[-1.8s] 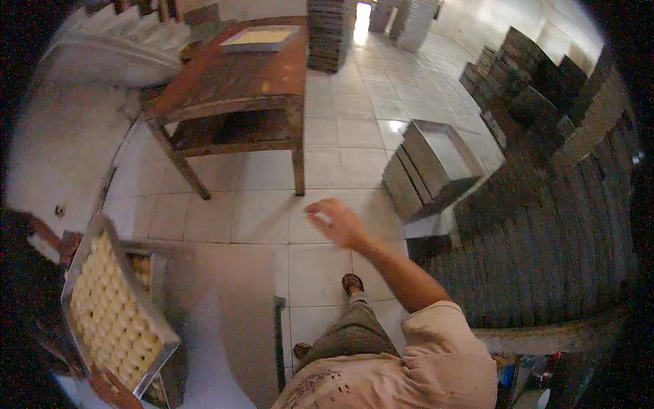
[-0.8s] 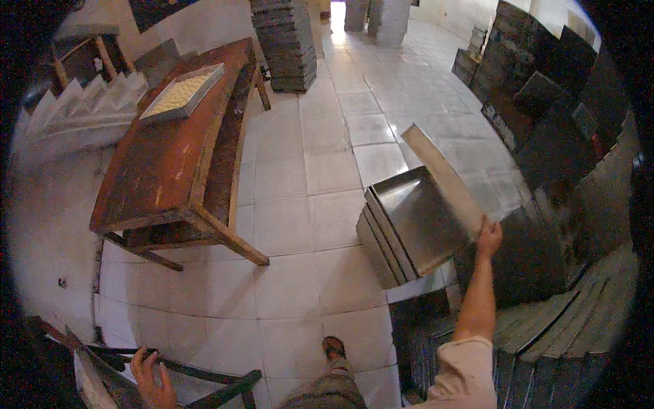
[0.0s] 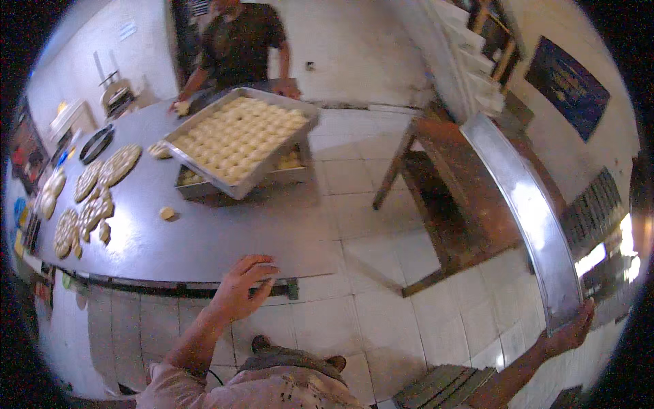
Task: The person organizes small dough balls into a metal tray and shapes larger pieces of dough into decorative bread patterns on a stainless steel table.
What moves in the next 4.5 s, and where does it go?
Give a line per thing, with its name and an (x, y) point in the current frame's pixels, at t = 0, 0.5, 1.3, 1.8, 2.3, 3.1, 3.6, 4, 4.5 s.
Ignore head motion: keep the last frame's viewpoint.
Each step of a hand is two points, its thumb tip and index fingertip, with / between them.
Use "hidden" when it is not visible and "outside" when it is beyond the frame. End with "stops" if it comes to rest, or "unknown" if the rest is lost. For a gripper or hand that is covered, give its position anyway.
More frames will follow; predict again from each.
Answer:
large square metal tray: (531, 215) (259, 71) (242, 127) (252, 126) stops
small dough ball: (99, 225) (99, 225) (99, 225) (99, 237) (152, 236) (238, 235) (297, 233) (307, 214) hidden
small dough ball: (99, 213) (99, 213) (99, 213) (100, 228) (137, 238) (164, 229) (150, 224) (167, 178) (141, 220)
left hand: (269, 282)/(274, 271) (140, 282)/(138, 274) (154, 259)/(151, 255) (105, 243)/(95, 242) (142, 252)/(146, 238) (166, 238)/(165, 230) (162, 223)/(156, 223) (177, 174)/(168, 175) (129, 208)/(144, 215)
right hand: (577, 316)/(587, 301) (354, 92)/(353, 95) (321, 134)/(333, 131) (287, 149)/(293, 143) (169, 244)/(171, 236) (286, 222)/(297, 215) (292, 237)/(299, 230) (311, 219)/(315, 207) (189, 135)/(195, 122)

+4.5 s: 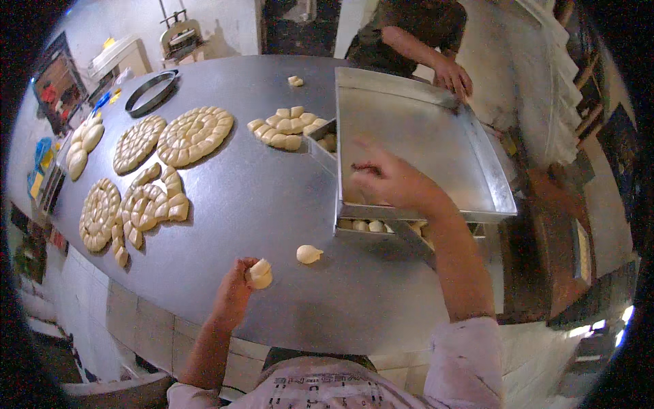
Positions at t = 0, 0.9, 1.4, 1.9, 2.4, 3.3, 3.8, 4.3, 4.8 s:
small dough ball: (260, 274) hidden hidden (468, 286) (370, 204) (376, 202) stops
small dough ball: hidden hidden (195, 286) (266, 275) (271, 277) (387, 324) (423, 314) (455, 303) (399, 203)
small dough ball: hidden hidden (192, 267) (249, 266) (249, 266) (252, 284) (300, 287) (265, 286) (260, 290)
left hand: (245, 265)/(263, 266) (125, 237)/(117, 241) (184, 267)/(190, 262) (254, 274)/(254, 258) (262, 276)/(253, 261) (271, 286)/(257, 285) (302, 296)/(299, 283) (288, 288)/(272, 292) (275, 291)/(271, 291)
right hand: (361, 180)/(361, 154) (417, 288)/(429, 282) (408, 294)/(414, 290) (472, 292)/(473, 275) (370, 205)/(364, 177) (384, 311)/(395, 304) (443, 279)/(451, 275) (452, 308)/(457, 297) (403, 194)/(402, 174)

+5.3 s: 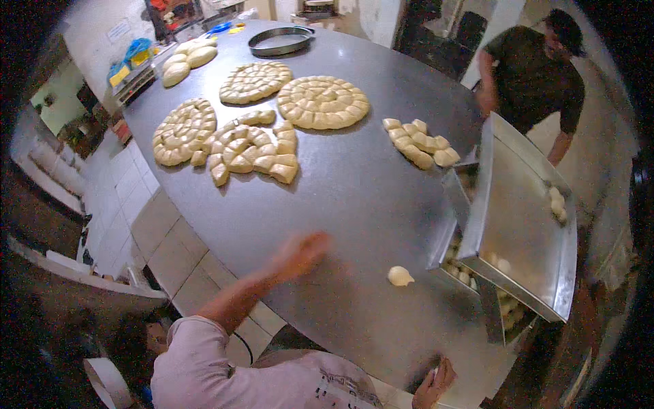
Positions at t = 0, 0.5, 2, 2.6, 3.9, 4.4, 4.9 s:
small dough ball: (434, 372) hidden (507, 267) stops
small dough ball: (283, 173) (288, 167) (349, 293) hidden (524, 337) (513, 271) (513, 271)
small dough ball: hidden hidden (337, 275) hidden (320, 270) (368, 295) (461, 359)
left hand: (323, 247)/(325, 240) (292, 175)/(274, 154) (347, 272)/(351, 275) (287, 171)/(286, 156) (350, 279)/(335, 278) (355, 282)/(377, 288) (271, 176)/(259, 158)
right hand: (431, 370)/(442, 362) (476, 348)/(485, 346) (528, 261)/(535, 245) (454, 349)/(469, 342) (530, 341)/(537, 328) (510, 295)/(520, 271) (457, 356)/(470, 349)

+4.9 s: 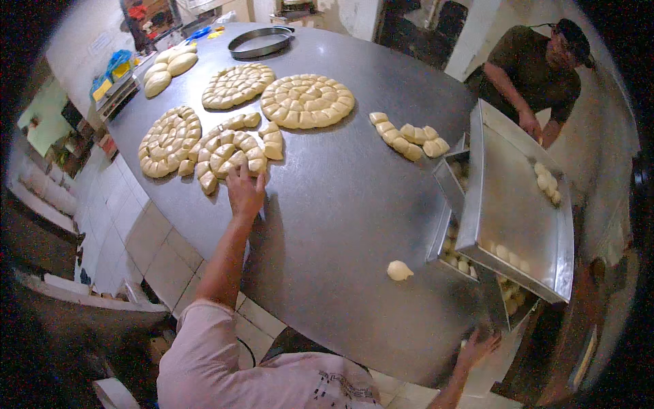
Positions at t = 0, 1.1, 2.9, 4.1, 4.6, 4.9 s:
small dough ball: (465, 345) hidden (535, 258) stops
small dough ball: hidden (355, 271) (476, 351) (543, 265) stops
small dough ball: hidden hidden (200, 206) (369, 270) (429, 333) (465, 335)
small dough ball: hidden hidden (208, 188) (362, 258) (414, 320) (338, 258)
left hand: (259, 174)/(246, 157) (370, 273)/(358, 268) (208, 186)/(210, 179) (367, 275)/(367, 259) (405, 319)/(414, 307) (339, 253)/(338, 244)
right hand: (461, 342)/(473, 335) (478, 340)/(488, 337) (470, 339)/(479, 337) (546, 251)/(544, 243) (430, 345)/(441, 321) (468, 328)/(480, 318)

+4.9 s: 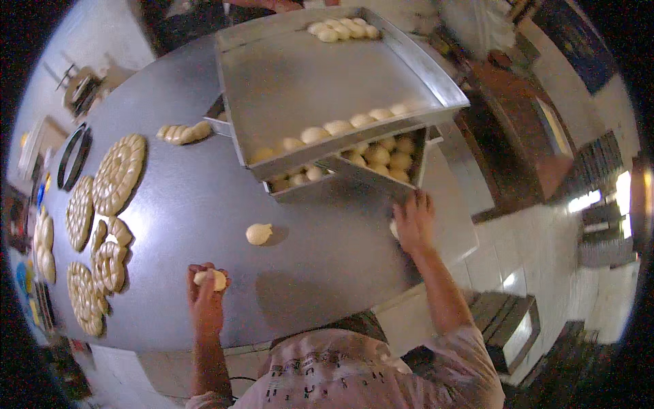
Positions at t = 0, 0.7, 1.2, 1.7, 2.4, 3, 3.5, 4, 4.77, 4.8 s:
small dough ball: (395, 229) (419, 203) (438, 106) hidden hidden (404, 116) stops
small dough ball: (211, 279) (240, 285) (252, 295) (317, 281) (412, 241) (396, 237) (456, 165) (421, 113) stops
small dough ball: hidden hidden hidden hidden hidden (174, 320) (230, 310) (251, 322) (402, 244) (411, 230)
small dough ball: hidden hidden hidden hidden hidden (174, 297) (242, 292) (256, 302) (246, 307) (249, 308)
small dough ball: hidden hidden hidden hidden hidden (155, 303) (222, 292) (230, 313) (222, 301) (226, 302)
left hand: (205, 277)/(203, 269) (261, 290)/(246, 284) (269, 288)/(258, 290) (284, 295)/(306, 279) (116, 270)/(113, 277) (155, 304)/(151, 297) (232, 296)/(223, 286) (257, 317)/(238, 304) (243, 313)/(229, 290) (248, 312)/(235, 290)
right hand: (392, 222)/(395, 204) (408, 214)/(416, 198) (446, 106)/(442, 88) (335, 269)/(319, 248) (410, 231)/(416, 221) (386, 231)/(392, 219) (456, 167)/(452, 150) (401, 159)/(399, 138) (402, 238)/(410, 230) (404, 225)/(414, 217)

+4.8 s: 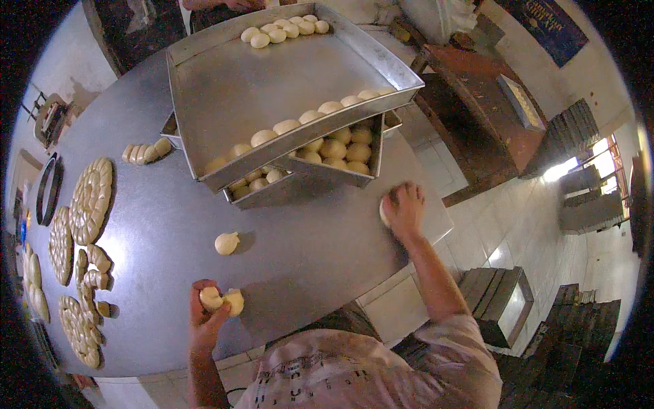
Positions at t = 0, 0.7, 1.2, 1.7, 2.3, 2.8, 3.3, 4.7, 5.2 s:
small dough ball: (385, 210) (399, 138) (406, 77) (393, 90) (393, 90) (393, 90) hidden hidden hidden
small dough ball: (234, 302) (288, 277) (288, 280) (289, 273) hidden hidden (401, 206) hidden (219, 154)
small dough ball: (211, 298) (275, 265) (270, 275) (255, 289) (224, 293) (243, 284) (220, 292) hidden hidden
small cut dough piece: (103, 309) (103, 309) (103, 309) (103, 309) (103, 309) (103, 309) (103, 309) (107, 295) (180, 286)
left hand: (233, 306)/(218, 285) (294, 282)/(276, 254) (290, 283)/(268, 264) (273, 294)/(256, 277) (220, 286)/(219, 285) (238, 281)/(243, 278) (231, 290)/(222, 295) (115, 292)/(110, 291) (194, 288)/(183, 291)
right hand: (378, 205)/(386, 196) (393, 191)/(397, 180) (416, 81)/(412, 64) (324, 216)/(316, 185) (344, 237)/(347, 217) (384, 186)/(389, 180) (390, 209)/(393, 196) (372, 206)/(379, 192) (375, 205)/(380, 194)

